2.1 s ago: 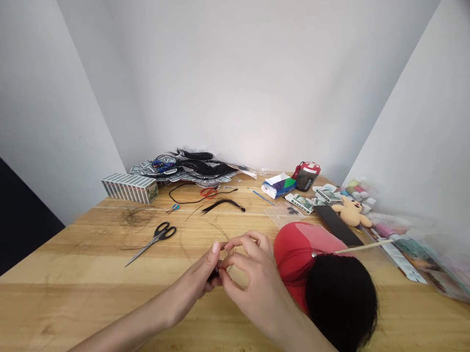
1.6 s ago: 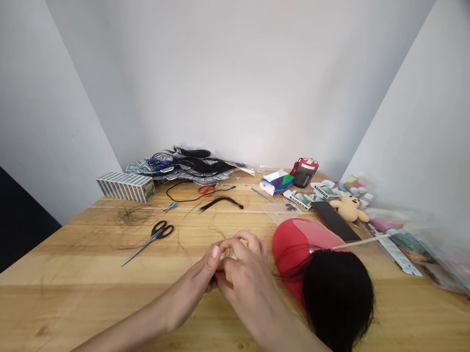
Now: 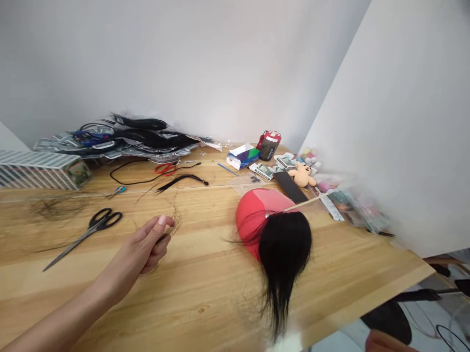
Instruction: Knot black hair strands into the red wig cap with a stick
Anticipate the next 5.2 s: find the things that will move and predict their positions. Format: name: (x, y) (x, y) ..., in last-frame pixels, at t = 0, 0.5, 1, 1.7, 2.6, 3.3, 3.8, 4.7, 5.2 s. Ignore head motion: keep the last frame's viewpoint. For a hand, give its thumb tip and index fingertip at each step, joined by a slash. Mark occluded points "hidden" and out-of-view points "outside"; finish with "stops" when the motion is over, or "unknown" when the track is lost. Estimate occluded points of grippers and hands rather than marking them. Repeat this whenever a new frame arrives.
thin bunch of black hair strands: (167, 230) (173, 260) (187, 272) (198, 246) (182, 193) (176, 172) (217, 222) (209, 226) (165, 186)
left hand: (170, 215)/(172, 232) (173, 228)/(187, 250) (189, 246)/(195, 259) (174, 245)/(158, 290) (109, 131)/(112, 142) (183, 177)/(181, 186) (222, 215)/(204, 238) (202, 222)/(192, 239) (99, 138)/(84, 155)

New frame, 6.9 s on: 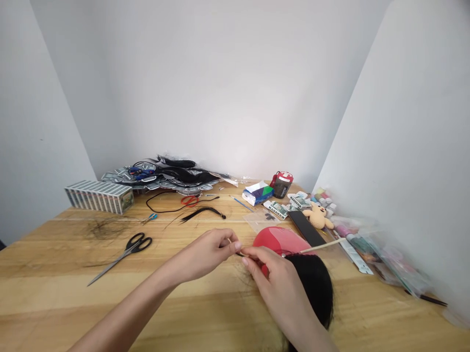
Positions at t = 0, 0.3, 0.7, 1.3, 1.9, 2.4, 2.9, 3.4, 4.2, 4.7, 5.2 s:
thin bunch of black hair strands: (239, 253) (241, 251) (227, 203) (221, 217) (222, 236) (215, 247) (199, 250) (227, 230) (226, 245) (210, 231) (107, 173)
left hand: (246, 245)/(240, 251) (243, 253)/(232, 262) (222, 206)/(226, 208) (220, 206)/(224, 205) (219, 210)/(222, 208) (207, 197)/(212, 197) (162, 183)/(166, 183) (233, 231)/(233, 227) (234, 249)/(229, 246) (200, 209)/(192, 224) (109, 171)/(115, 181)
right hand: (245, 259)/(235, 255) (249, 250)/(247, 261) (248, 241)/(243, 240) (222, 241)/(216, 249) (233, 260)/(229, 269) (233, 276)/(229, 288) (236, 296)/(231, 308) (244, 284)/(243, 303) (254, 253)/(250, 240) (222, 257)/(214, 275) (220, 278)/(210, 276)

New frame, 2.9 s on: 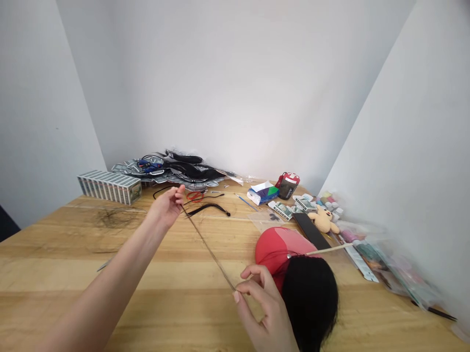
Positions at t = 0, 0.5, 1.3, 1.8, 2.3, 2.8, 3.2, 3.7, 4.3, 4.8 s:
thin bunch of black hair strands: (206, 244) (234, 227) (233, 242) (220, 225) (124, 163) (236, 248) (245, 252) (244, 254) (244, 244) (253, 256)
left hand: (172, 176)/(175, 177) (241, 228)/(240, 224) (240, 246)/(236, 243) (213, 203)/(204, 218) (126, 161)/(131, 171) (238, 249)/(237, 267) (239, 249)/(242, 258) (263, 241)/(250, 251) (265, 242)/(254, 255) (263, 250)/(259, 264)
right hand: (241, 292)/(236, 303) (249, 281)/(248, 300) (262, 251)/(257, 238) (231, 252)/(222, 270) (226, 273)/(216, 270) (238, 257)/(231, 233) (252, 254)/(244, 259) (231, 259)/(225, 266) (313, 270)/(303, 269) (320, 241)/(308, 238)

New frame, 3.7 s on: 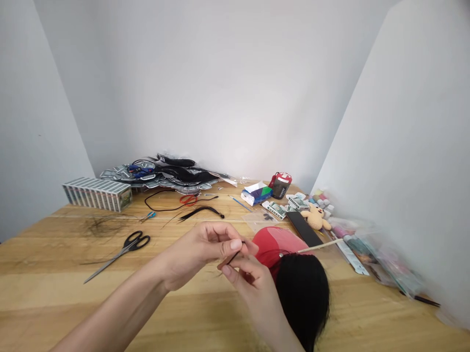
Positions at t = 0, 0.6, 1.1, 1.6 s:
thin bunch of black hair strands: (234, 256) (234, 246) (244, 258) (221, 232)
red wig cap form with black hair: (292, 272) (292, 272) (291, 271) (264, 269)
left hand: (249, 243)/(239, 253) (254, 243)/(244, 257) (254, 251)/(250, 265) (228, 226)/(231, 231)
right hand: (222, 263)/(217, 270) (302, 268)/(293, 267) (310, 239)/(299, 236) (278, 237)/(272, 232)

